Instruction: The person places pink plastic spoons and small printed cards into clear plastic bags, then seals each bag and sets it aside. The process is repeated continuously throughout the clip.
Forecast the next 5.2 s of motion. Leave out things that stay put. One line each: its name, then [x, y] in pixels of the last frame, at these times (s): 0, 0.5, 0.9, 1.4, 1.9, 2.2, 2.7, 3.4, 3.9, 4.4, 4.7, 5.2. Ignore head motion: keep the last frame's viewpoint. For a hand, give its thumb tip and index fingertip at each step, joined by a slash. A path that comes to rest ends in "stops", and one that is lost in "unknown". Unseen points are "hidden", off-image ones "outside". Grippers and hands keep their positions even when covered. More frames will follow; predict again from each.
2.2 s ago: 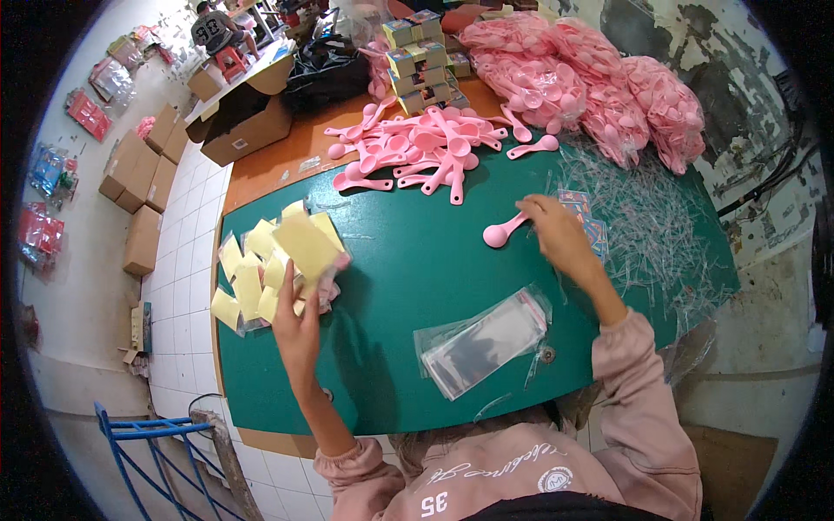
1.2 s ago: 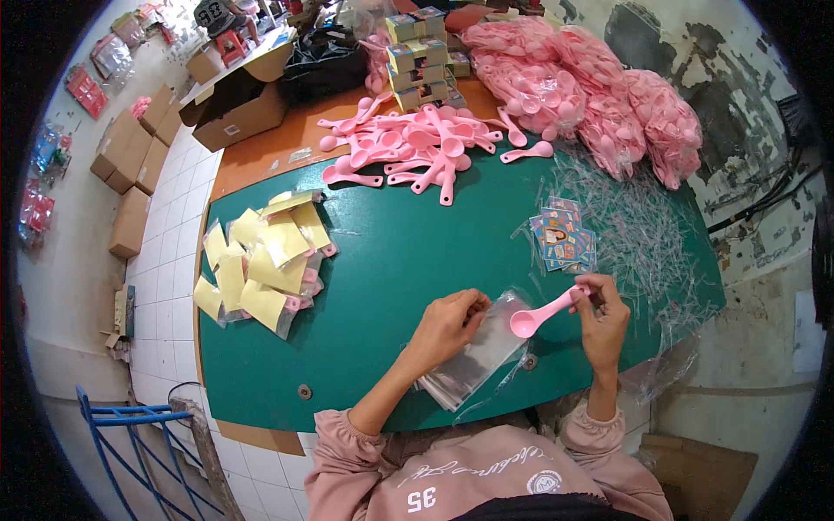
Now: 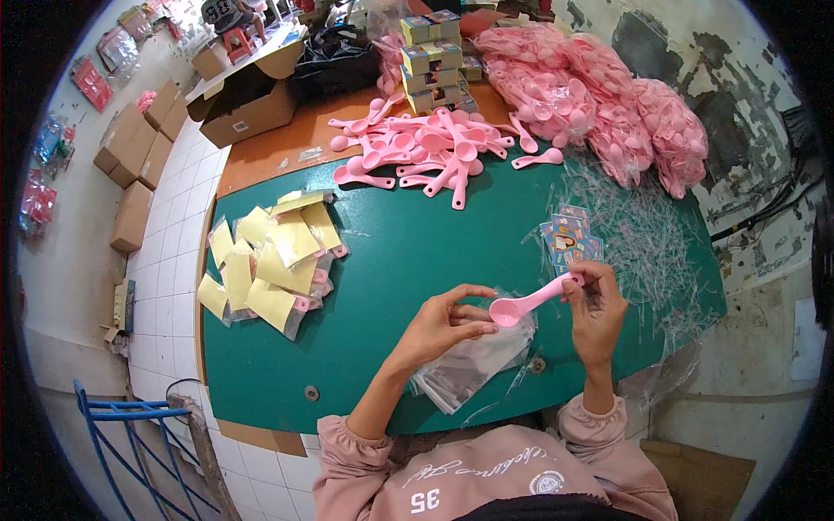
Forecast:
pink plastic spoon: [533, 301] [500, 326] [455, 354] [446, 339] [445, 334] [453, 345] [472, 324] [473, 325] [473, 325] [466, 312] [475, 321] [478, 345]
clear plastic bag: [472, 339] [484, 338] [463, 336] [451, 317] [458, 321] [466, 328] [474, 316] [451, 306] [454, 309] [448, 300] [454, 305] [458, 324]
printed card with yellow back: hidden hidden hidden [577, 226] [512, 292] [502, 304] [470, 309] [450, 289] [451, 293] [446, 282] [453, 289] [458, 308]
left hand: [489, 328]/[491, 296] [495, 318]/[502, 294] [478, 306]/[497, 313] [452, 283]/[476, 286] [477, 295]/[484, 299] [484, 310]/[490, 284] [454, 333]/[450, 274] [446, 350]/[424, 314] [441, 369]/[426, 325] [435, 345]/[449, 333] [441, 346]/[459, 341] [443, 367]/[446, 350]
right hand: [564, 281]/[572, 269] [527, 294]/[542, 280] [531, 321]/[507, 303] [587, 240]/[598, 225] [537, 280]/[522, 259] [508, 307]/[501, 286] [506, 297]/[508, 290] [478, 366]/[465, 339] [458, 382]/[459, 370] [601, 292]/[600, 283] [625, 278]/[630, 251] [484, 368]/[487, 348]

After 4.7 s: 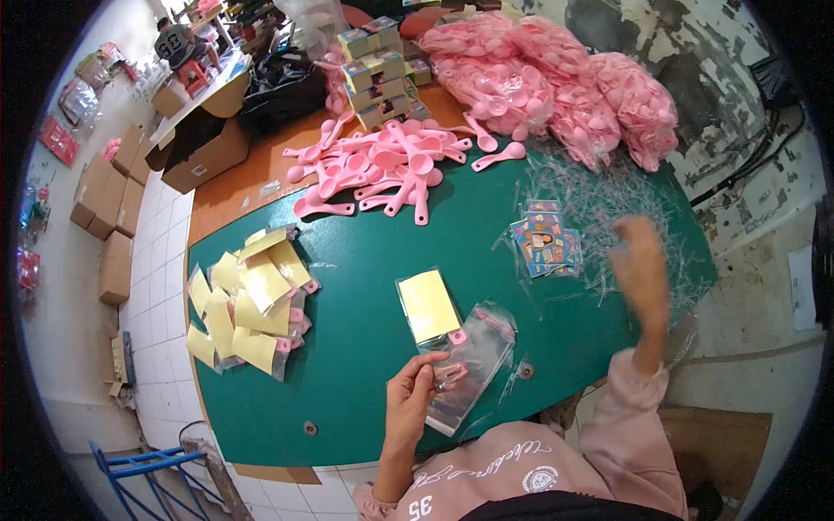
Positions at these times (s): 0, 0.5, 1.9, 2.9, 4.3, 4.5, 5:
pink plastic spoon: [456, 335] [462, 359] [379, 344] hidden hidden hidden hidden
clear plastic bag: [433, 322] [439, 341] [348, 321] [275, 306] stops
printed card with yellow back: [429, 306] [436, 324] [343, 316] [272, 303] stops
pink plastic spoon: hidden hidden hidden [460, 283] [500, 304] [490, 314] [489, 314]
bunch of pink plastic spoons: [392, 165] [392, 165] [392, 165] [408, 215] [416, 224] stops
stack of clear plastic bags: [470, 369] [470, 369] [460, 370] [455, 387] stops
left hand: [426, 365]/[444, 356] [431, 384]/[432, 367] [350, 368]/[338, 343] [451, 347]/[448, 332] [448, 349]/[442, 334] [452, 351]/[448, 331] [448, 356]/[446, 333]
right hand: [608, 266]/[611, 238] [471, 381]/[472, 361] [485, 318]/[479, 299] [454, 258]/[444, 230] [533, 281]/[546, 256] [521, 288]/[531, 263] [517, 287]/[527, 263]

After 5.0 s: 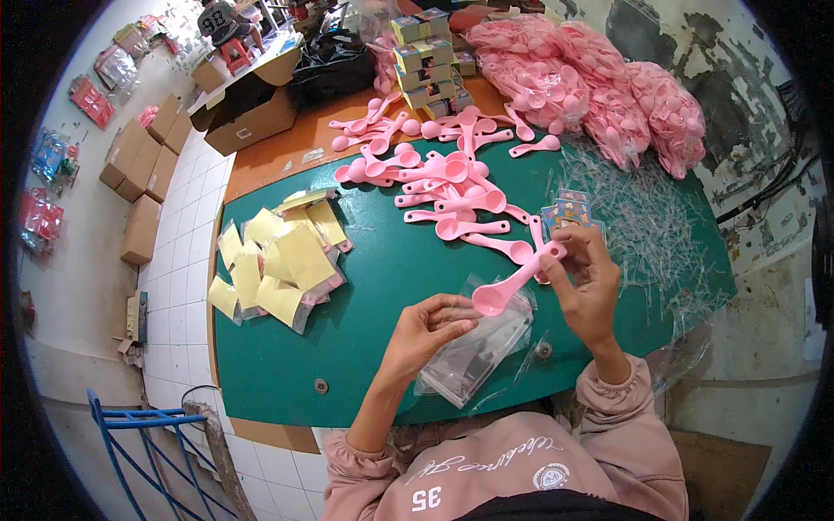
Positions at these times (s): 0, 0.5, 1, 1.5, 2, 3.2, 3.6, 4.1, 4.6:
pink plastic spoon: [517, 280] [500, 310] [461, 349] [465, 346] [478, 348] [496, 365] [491, 342] stops
clear plastic bag: [467, 336] [477, 343] [463, 327] [467, 328] [483, 335] [500, 347] [498, 328] [466, 318] [468, 325]
printed card with yellow back: hidden hidden hidden [593, 209] [542, 300] [518, 336] [504, 316] [461, 303] [463, 310]
left hand: [472, 324]/[471, 303] [478, 325]/[496, 325] [451, 294]/[479, 295] [467, 297]/[489, 300] [492, 308]/[505, 308] [487, 349]/[484, 293] [453, 342]/[444, 295] [463, 353]/[444, 320] [467, 382]/[434, 339]
right hand: [545, 256]/[556, 235] [517, 285]/[529, 263] [551, 254]/[557, 228] [614, 223]/[612, 208] [560, 292]/[543, 271] [529, 334]/[536, 320] [531, 326]/[532, 314] [503, 370]/[493, 345] [490, 396]/[488, 381]

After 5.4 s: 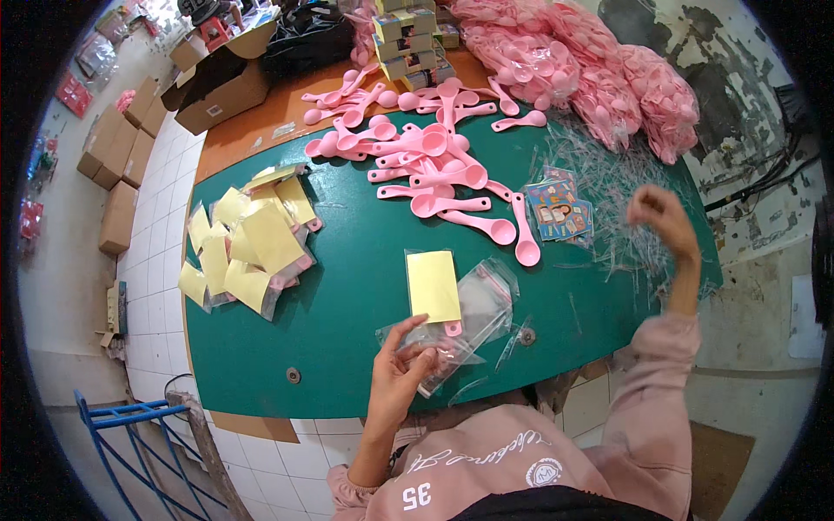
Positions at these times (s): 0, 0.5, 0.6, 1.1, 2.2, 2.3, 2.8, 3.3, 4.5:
pink plastic spoon: [452, 326] [454, 329] [457, 331] [465, 347] [396, 323] [332, 291] [318, 292] stops
clear plastic bag: [435, 303] [434, 306] [438, 309] [442, 317] [374, 291] [313, 261] stops
printed card with yellow back: [433, 287] [432, 288] [436, 292] [441, 306] [372, 285] [310, 256] stops
pink plastic spoon: [481, 224] [481, 224] [481, 224] [481, 224] [481, 224] [469, 222] [548, 233] [521, 294] [488, 302]
stack of clear plastic bags: [463, 322] [463, 322] [463, 322] [463, 322] [439, 314] [452, 331] stops
left hand: [431, 352]/[423, 320] [425, 365]/[430, 347] [412, 369]/[414, 350] [430, 379]/[425, 366] [362, 337]/[350, 305] [306, 311]/[288, 284] [469, 316]/[471, 293] [460, 306]/[455, 296] [465, 314]/[472, 305]
right hand: [629, 237]/[630, 236] [461, 351]/[453, 335] [463, 349]/[457, 338] [473, 359]/[474, 354] [479, 280]/[478, 262] [476, 244]/[478, 227] [532, 248]/[531, 233] [530, 286]/[535, 269] [519, 269]/[522, 257]

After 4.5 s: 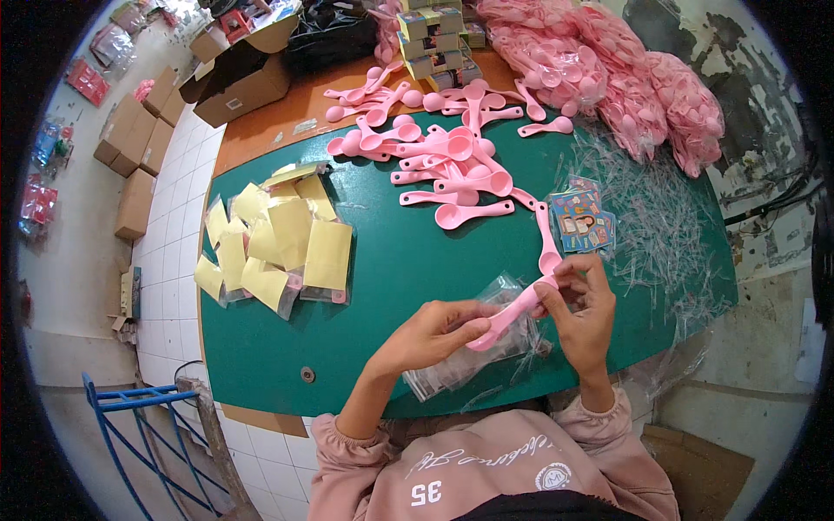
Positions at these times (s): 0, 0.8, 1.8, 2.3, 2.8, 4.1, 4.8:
pink plastic spoon: [511, 314] [446, 332] [504, 326] [469, 326] [462, 339] [498, 334] [504, 351]
clear plastic bag: [480, 328] [437, 329] [507, 316] [488, 308] [484, 316] [504, 327] [505, 335]
printed card with yellow back: hidden [584, 216] [539, 291] [523, 270] [524, 279] [561, 313] [505, 327]
left hand: [486, 324]/[494, 313] [395, 340]/[448, 325] [508, 310]/[522, 305] [473, 290]/[493, 283] [476, 297]/[496, 292] [504, 315]/[515, 310] [485, 337]/[483, 268]
right hand: [544, 283]/[548, 270] [592, 219]/[599, 208] [561, 290]/[552, 274] [561, 294]/[559, 266] [598, 267]/[599, 232] [599, 311]/[589, 293] [542, 316]/[553, 306]

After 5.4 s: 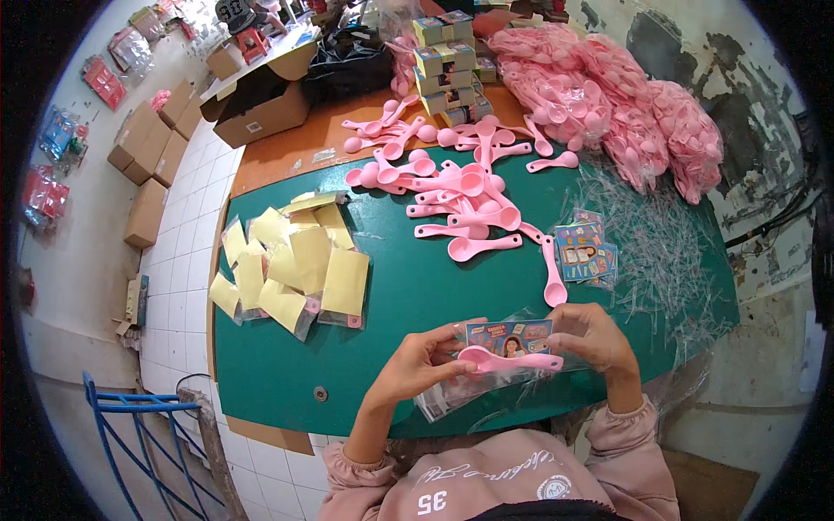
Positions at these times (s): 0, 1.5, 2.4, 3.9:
pink plastic spoon: [509, 362] [491, 350] [490, 353] [493, 373]
clear plastic bag: [508, 346] [473, 329] [472, 333] [475, 340]
printed card with yellow back: [508, 340] [470, 313] [471, 316] [474, 332]
left hand: [472, 370]/[477, 324] [474, 376]/[464, 334] [453, 385]/[465, 372] [461, 384]/[460, 360]
right hand: [542, 343]/[552, 344] [492, 401]/[489, 391] [498, 377]/[502, 358] [504, 362]/[509, 345]

